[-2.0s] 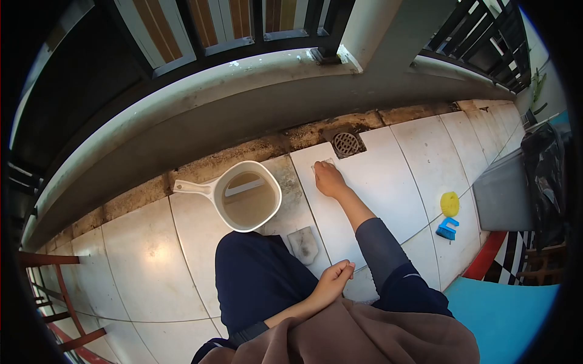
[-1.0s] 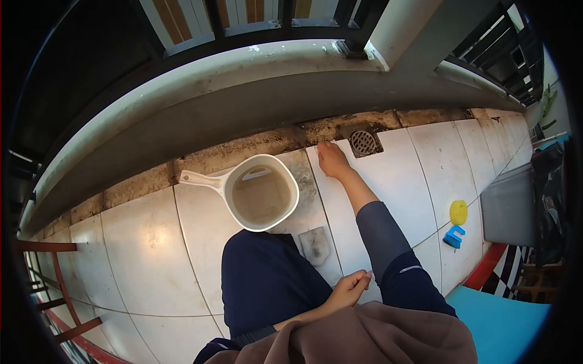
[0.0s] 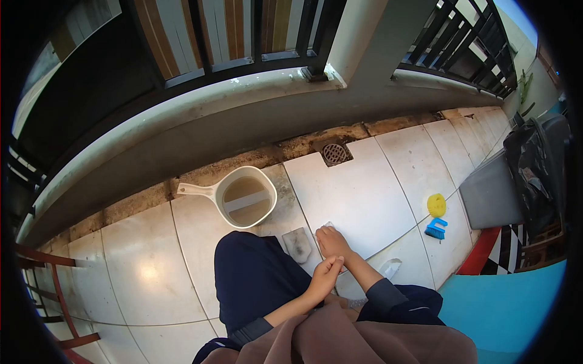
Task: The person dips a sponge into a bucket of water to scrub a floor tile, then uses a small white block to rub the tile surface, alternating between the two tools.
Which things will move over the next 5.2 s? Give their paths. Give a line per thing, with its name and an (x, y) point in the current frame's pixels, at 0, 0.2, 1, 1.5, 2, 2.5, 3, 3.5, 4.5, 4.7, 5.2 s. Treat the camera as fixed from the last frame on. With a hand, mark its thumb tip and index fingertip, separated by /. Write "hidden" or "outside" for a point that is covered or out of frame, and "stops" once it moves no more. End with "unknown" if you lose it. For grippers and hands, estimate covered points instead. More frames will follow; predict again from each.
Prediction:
thin stained white cleaning pad: (326, 229) (309, 198) (318, 174) (340, 245) (341, 254) stops
long white sponge block: (389, 270) (389, 270) (389, 270) (389, 270) (388, 271) (332, 220) (244, 191) (284, 170) (317, 196) (308, 176) (315, 195)
left hand: (341, 257)/(341, 271) (341, 256)/(342, 270) (339, 253)/(338, 267) (340, 257)/(339, 269) (331, 251)/(330, 264) (315, 267)/(305, 276) (320, 241)/(323, 236) (323, 248)/(320, 250) stops
right hand: (319, 239)/(320, 237) (304, 207)/(303, 205) (314, 180)/(314, 178) (335, 252)/(337, 251) (379, 276)/(397, 275) (334, 241)/(334, 223) (258, 203)/(250, 185) (282, 185)/(285, 169) (319, 205)/(320, 190) (313, 185)/(313, 172) (318, 204)/(319, 191)

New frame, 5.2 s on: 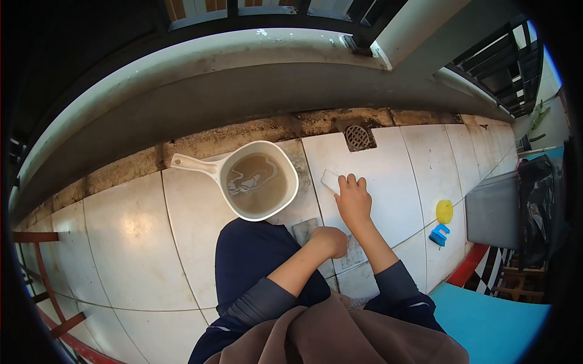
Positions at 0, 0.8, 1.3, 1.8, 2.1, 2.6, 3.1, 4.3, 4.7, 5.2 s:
long white sponge block: (336, 184) (327, 152) (328, 158) (335, 148) (336, 141) (320, 139) (344, 143) (339, 189) (350, 188) (354, 188)
right hand: (338, 195)/(342, 181) (335, 158)/(334, 151) (337, 163)/(335, 156) (340, 153)/(337, 147) (337, 143)/(335, 139) (330, 144)/(328, 135) (346, 145)/(344, 140) (346, 197)/(348, 185) (355, 196)/(355, 187) (357, 195)/(355, 189)

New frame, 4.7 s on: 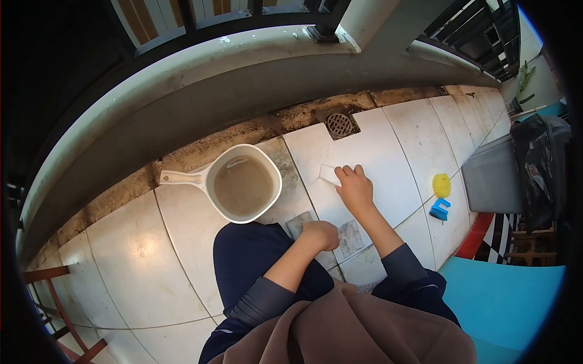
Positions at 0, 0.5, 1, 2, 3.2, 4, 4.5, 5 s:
long white sponge block: (333, 177) (337, 176) (339, 181) (338, 159) (330, 156) (356, 182) (339, 197) (328, 157)
right hand: (343, 183)/(342, 174) (345, 182)/(342, 177) (350, 185)/(347, 178) (341, 167)/(339, 163) (336, 159)/(335, 157) (370, 178)/(358, 182) (337, 207)/(340, 197) (326, 169)/(328, 157)

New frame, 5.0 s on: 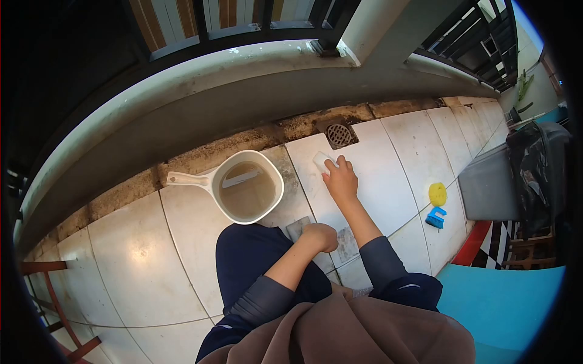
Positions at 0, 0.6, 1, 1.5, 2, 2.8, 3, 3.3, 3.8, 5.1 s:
long white sponge block: (327, 165) (323, 155) (337, 184) (340, 194) (321, 164) (333, 180) (330, 147) (344, 194) (341, 157) (342, 178)
right hand: (325, 176)/(328, 165) (324, 166)/(328, 153) (338, 190)/(344, 175) (339, 206)/(352, 189) (319, 174)/(330, 163) (333, 190)/(342, 179) (330, 157)/(339, 146) (344, 207)/(355, 197) (340, 167)/(351, 158) (343, 191)/(353, 181)

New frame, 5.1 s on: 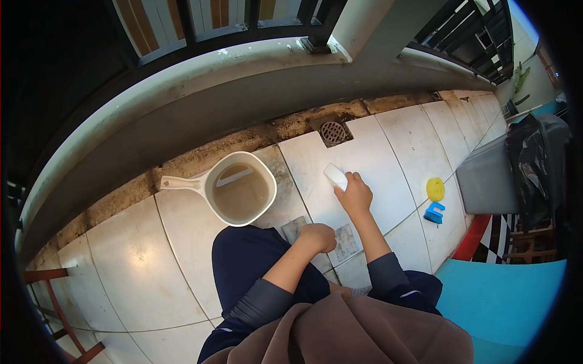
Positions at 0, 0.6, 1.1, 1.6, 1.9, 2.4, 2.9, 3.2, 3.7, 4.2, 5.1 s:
long white sponge block: (337, 177) (342, 199) (320, 136) (320, 141) (318, 154) (303, 150) (321, 207) (299, 156) (314, 199) (301, 177) (315, 199)
right hand: (338, 189)/(348, 179) (344, 214)/(353, 201) (324, 147)/(331, 136) (322, 151)/(330, 139) (320, 166)/(328, 153) (305, 161)/(313, 149) (325, 222)/(334, 207) (300, 167)/(309, 155) (319, 211)/(326, 197) (307, 191)/(312, 176) (320, 213)/(326, 198)

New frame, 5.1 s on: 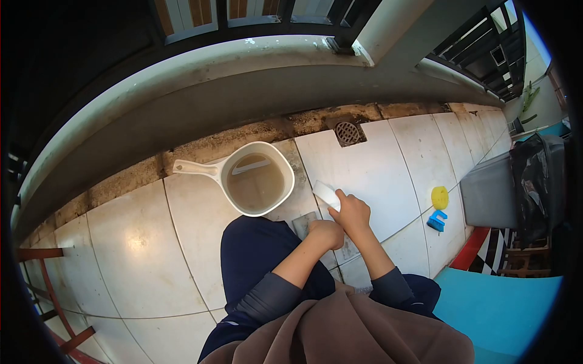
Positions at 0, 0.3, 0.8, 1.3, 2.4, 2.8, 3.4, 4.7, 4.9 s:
long white sponge block: (328, 196) (318, 157) (336, 205) (316, 150) (331, 201) (319, 146) (333, 147) (340, 202) (341, 166)
right hand: (332, 210)/(339, 196) (321, 170)/(329, 156) (338, 218)/(348, 204) (320, 164)/(327, 151) (333, 214)/(343, 200) (324, 160)/(330, 146) (337, 161)/(343, 147) (344, 216)/(352, 202) (344, 179)/(352, 166)

